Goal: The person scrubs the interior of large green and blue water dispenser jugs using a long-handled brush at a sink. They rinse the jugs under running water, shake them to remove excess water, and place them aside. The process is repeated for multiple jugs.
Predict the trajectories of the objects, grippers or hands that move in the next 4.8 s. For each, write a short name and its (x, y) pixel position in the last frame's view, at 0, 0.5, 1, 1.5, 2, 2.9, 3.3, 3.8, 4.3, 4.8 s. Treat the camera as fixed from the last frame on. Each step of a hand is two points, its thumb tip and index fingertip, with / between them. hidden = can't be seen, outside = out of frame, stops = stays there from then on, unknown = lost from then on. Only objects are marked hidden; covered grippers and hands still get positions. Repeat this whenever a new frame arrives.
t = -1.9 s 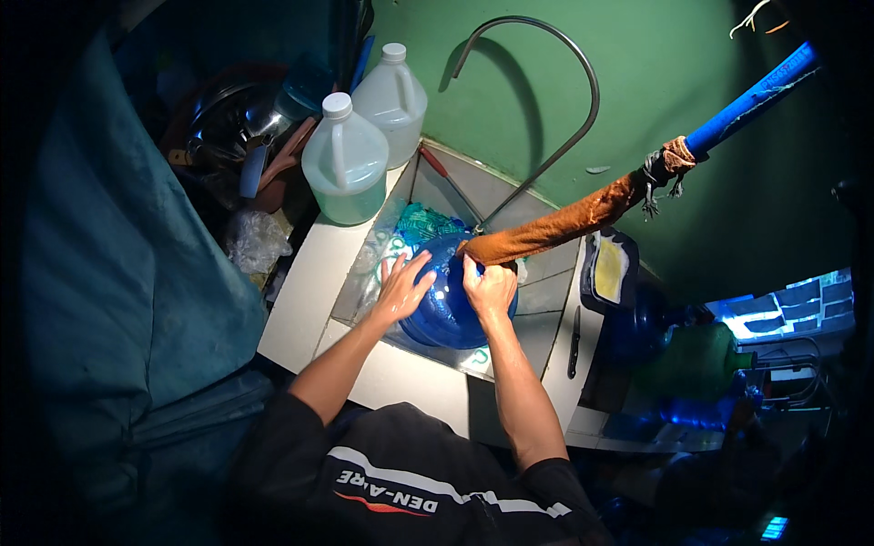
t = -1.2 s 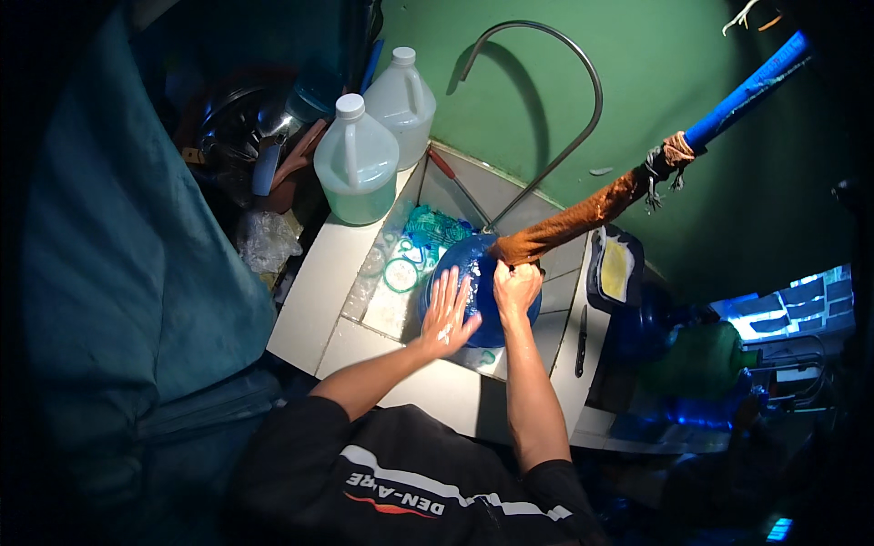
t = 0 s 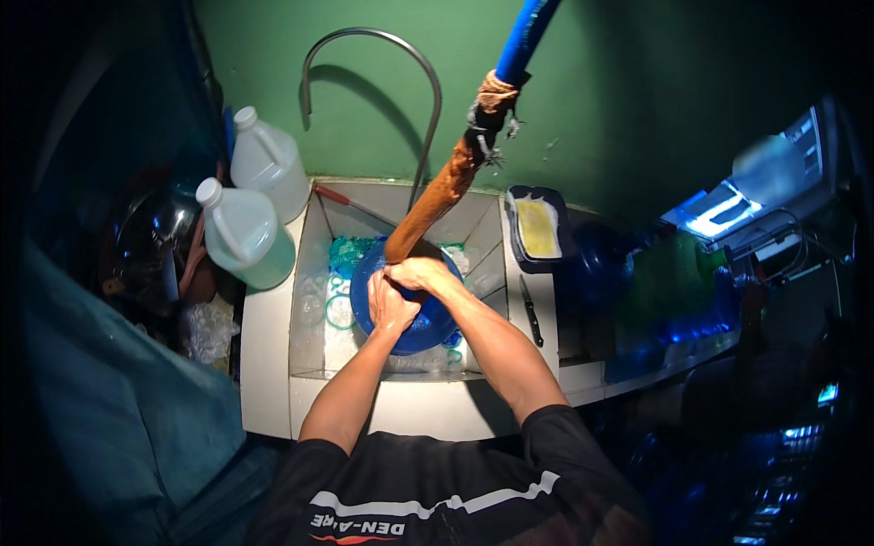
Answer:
blue hose with brown cloth sleeve: (457, 171) (418, 198) (423, 169) (411, 164) (416, 165) (430, 171) (429, 171) (428, 172) (423, 171) (421, 168)
left hand: (419, 292)/(397, 269) (368, 278)/(385, 262) (435, 276)/(412, 247) (415, 266)/(404, 247) (401, 265)/(400, 241) (425, 252)/(424, 235) (441, 259)/(451, 241) (428, 254)/(429, 241) (422, 264)/(430, 246) (427, 274)/(441, 256)
right hand: (388, 273)/(399, 282) (370, 285)/(368, 265) (464, 234)/(466, 226) (397, 244)/(397, 234) (396, 249)/(390, 261) (496, 168)/(468, 159) (437, 242)/(422, 240) (484, 214)/(466, 219) (521, 187)/(508, 192) (436, 250)/(428, 246)

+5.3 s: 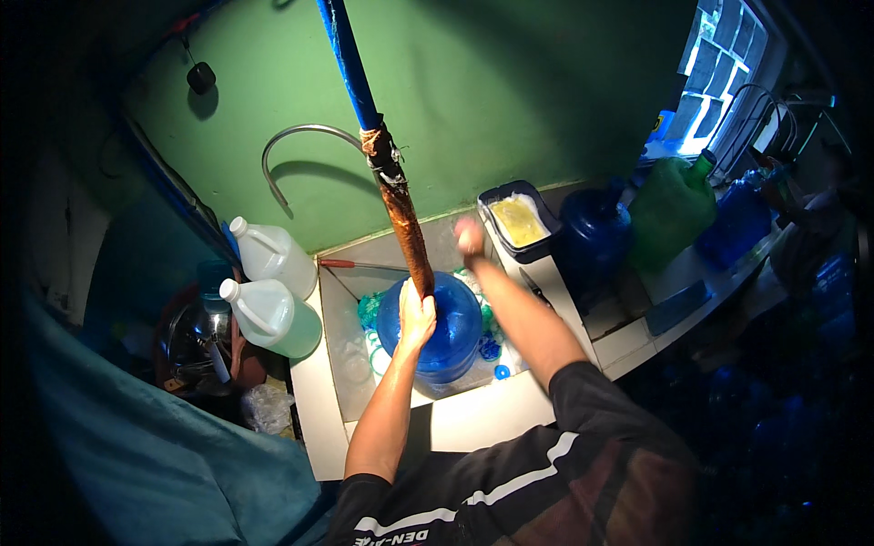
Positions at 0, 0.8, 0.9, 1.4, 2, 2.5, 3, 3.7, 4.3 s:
blue hose with brown cloth sleeve: (400, 212) (390, 213) (388, 212) stops
left hand: (425, 296)/(425, 276) (416, 274)/(410, 270) (415, 272)/(410, 269) (416, 272)/(406, 273) stops
right hand: (458, 219)/(453, 223) (398, 300)/(402, 288) (397, 300)/(402, 289) (406, 290)/(412, 282) (401, 293)/(410, 282) (404, 292)/(409, 285) (399, 299)/(407, 280) stops

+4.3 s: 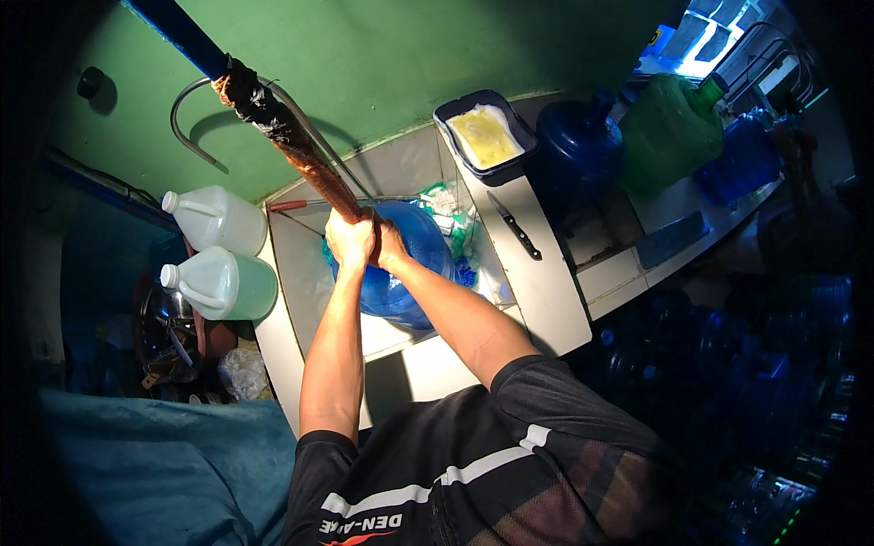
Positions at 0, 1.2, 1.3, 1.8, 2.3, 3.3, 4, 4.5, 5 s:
large blue water jug: (395, 265) (394, 263) (395, 263) (400, 275) (440, 240) (271, 256) (213, 267) (195, 266) (192, 263)
blue hose with brown cloth sleeve: (302, 153) (300, 151) (300, 151) (321, 141) (297, 134) stops
left hand: (366, 208)/(353, 212) (363, 205)/(349, 205) (363, 205)/(350, 205) (319, 192)/(304, 183) (322, 268)/(354, 256) (232, 391)/(148, 304) (176, 448)/(68, 305) unknown
right hand: (350, 239)/(358, 219) (347, 237)/(359, 216) (348, 237)/(359, 216) (374, 247)/(381, 227) (658, 131)/(624, 116) (465, 238)/(438, 236) (397, 257)/(371, 258) (386, 256)/(358, 259) (379, 257)/(351, 263)

